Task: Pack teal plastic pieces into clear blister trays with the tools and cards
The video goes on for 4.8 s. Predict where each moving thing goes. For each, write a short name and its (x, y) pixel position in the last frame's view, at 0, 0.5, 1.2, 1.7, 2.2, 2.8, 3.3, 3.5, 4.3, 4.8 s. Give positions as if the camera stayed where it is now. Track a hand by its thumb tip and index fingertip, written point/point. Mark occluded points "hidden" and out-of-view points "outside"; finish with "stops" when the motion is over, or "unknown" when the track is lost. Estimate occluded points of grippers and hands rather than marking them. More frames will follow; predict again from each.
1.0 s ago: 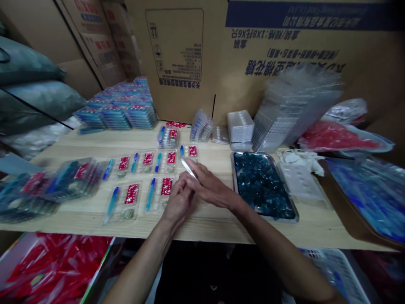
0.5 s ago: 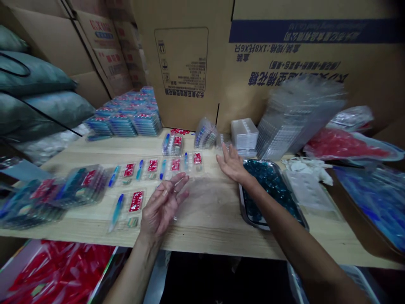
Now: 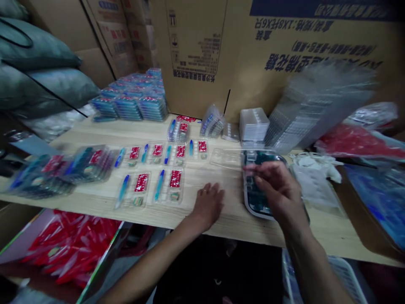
clear plastic blister tray: (233, 158) (228, 149) stops
clear plastic blister tray: (206, 211) (201, 219) (215, 206) (231, 203) stops
small teal plastic piece: hidden hidden hidden (252, 178) (232, 186) hidden hidden hidden hidden hidden
small teal plastic piece: hidden hidden hidden hidden hidden hidden (266, 179) (256, 179) (256, 175) (255, 175)
left hand: (220, 203)/(224, 193) (172, 183)/(175, 179) (225, 217)/(223, 210) (252, 179)/(251, 174) (231, 185)/(233, 181) (218, 185)/(225, 187) (246, 178)/(245, 176) (259, 178)/(253, 175) (259, 179)/(254, 170) (259, 181)/(254, 174)
right hand: (254, 178)/(259, 172) (220, 232)/(201, 225) (270, 187)/(265, 182) (252, 184)/(251, 177) (235, 189)/(231, 189) (267, 189)/(263, 183) (265, 184)/(263, 171) (254, 187)/(253, 172) (260, 174)/(258, 176) (257, 170)/(254, 172)

